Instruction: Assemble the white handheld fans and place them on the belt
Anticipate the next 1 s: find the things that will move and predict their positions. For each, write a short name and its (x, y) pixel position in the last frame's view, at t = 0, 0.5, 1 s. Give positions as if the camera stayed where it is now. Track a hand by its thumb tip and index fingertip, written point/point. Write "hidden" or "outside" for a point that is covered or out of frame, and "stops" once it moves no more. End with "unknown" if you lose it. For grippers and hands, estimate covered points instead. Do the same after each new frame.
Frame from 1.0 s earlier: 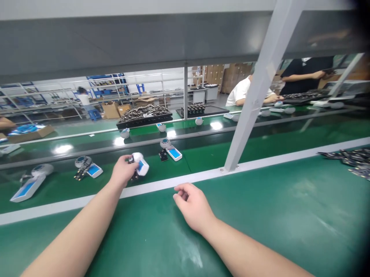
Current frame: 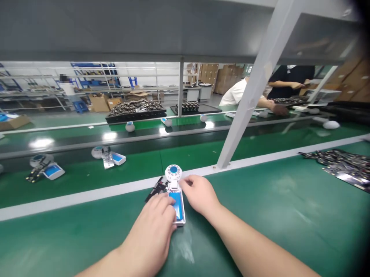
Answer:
white handheld fan with blue battery: (176, 194) (171, 199) (169, 204)
left hand: (173, 221)/(176, 224) (161, 191)/(159, 184) (167, 196)/(174, 186)
right hand: (183, 180)/(181, 186) (179, 189)/(175, 190) (178, 194)/(178, 197)

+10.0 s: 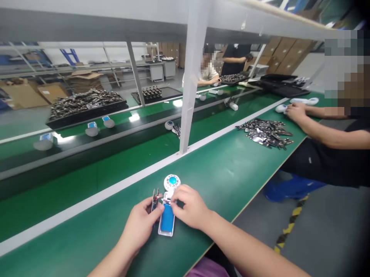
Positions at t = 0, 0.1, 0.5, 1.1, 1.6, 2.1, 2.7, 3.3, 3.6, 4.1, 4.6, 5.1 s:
white handheld fan with blue battery: (169, 205) (168, 204) (170, 204) (171, 204) (172, 204) (173, 204) (174, 202) (173, 203) (173, 206) (167, 205) (154, 208) (157, 210)
left hand: (164, 204)/(164, 203) (163, 203)/(164, 208) (164, 203)/(160, 196) (167, 206)/(166, 199) (164, 211)/(169, 200) (162, 211)/(169, 198) (165, 208)/(171, 198) (167, 206)/(173, 202) (167, 204)/(170, 204) (156, 201)/(158, 196) (148, 217)/(154, 209) (152, 220)/(159, 218)
right hand: (173, 203)/(172, 205) (170, 202)/(170, 205) (169, 206)/(170, 210) (172, 207)/(172, 210) (173, 205)/(176, 210) (173, 205)/(177, 211) (172, 201)/(175, 205) (170, 201)/(173, 205) (169, 201)/(172, 205) (164, 207)/(163, 201) (154, 217)/(155, 203) (157, 223)/(160, 203)

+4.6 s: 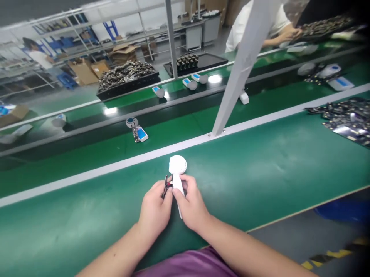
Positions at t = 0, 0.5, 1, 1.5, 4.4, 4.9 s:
white handheld fan with blue battery: (178, 183) (180, 185) (184, 186) (188, 183) (77, 154) (77, 154)
white handheld fan with blue battery: (243, 96) hidden hidden hidden (173, 126) (179, 183)
left hand: (171, 189)/(177, 183) (175, 192)/(181, 192) (178, 201)/(185, 185) (180, 200)/(187, 189) (174, 122)/(172, 123) (178, 179)/(180, 173)
right hand: (176, 190)/(179, 178) (179, 197)/(184, 180) (176, 208)/(186, 180) (177, 210)/(188, 179) unknown

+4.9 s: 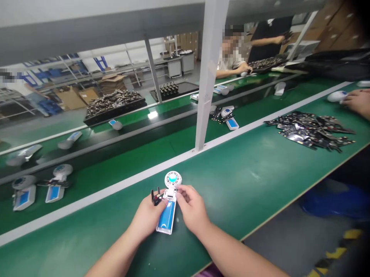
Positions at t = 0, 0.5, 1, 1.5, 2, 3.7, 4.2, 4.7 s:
white handheld fan with blue battery: (169, 202) (170, 202) (175, 203) (176, 204) (175, 205) (81, 185) stops
white handheld fan with blue battery: hidden hidden hidden (209, 120) (209, 120) (209, 120) (192, 121) (139, 122)
left hand: (168, 198)/(170, 192) (161, 205)/(164, 198) (165, 209)/(169, 201) stops
right hand: (178, 194)/(175, 189) (173, 204)/(169, 207) (171, 208)/(171, 214) (172, 207)/(173, 215) (171, 208)/(171, 213) unknown

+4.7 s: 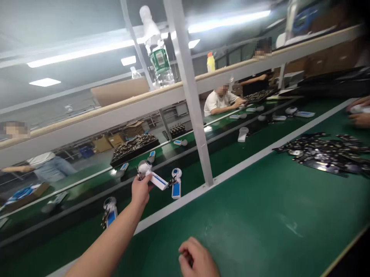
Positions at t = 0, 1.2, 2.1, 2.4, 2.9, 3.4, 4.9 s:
white handheld fan with blue battery: (152, 175) (184, 262) (183, 261) (184, 262) (187, 262) (186, 263) outside
left hand: (151, 174)/(149, 174) (181, 261)/(178, 258) (175, 261)/(175, 257) (176, 270)/(179, 257) (176, 273)/(180, 252) (176, 272)/(182, 263) outside

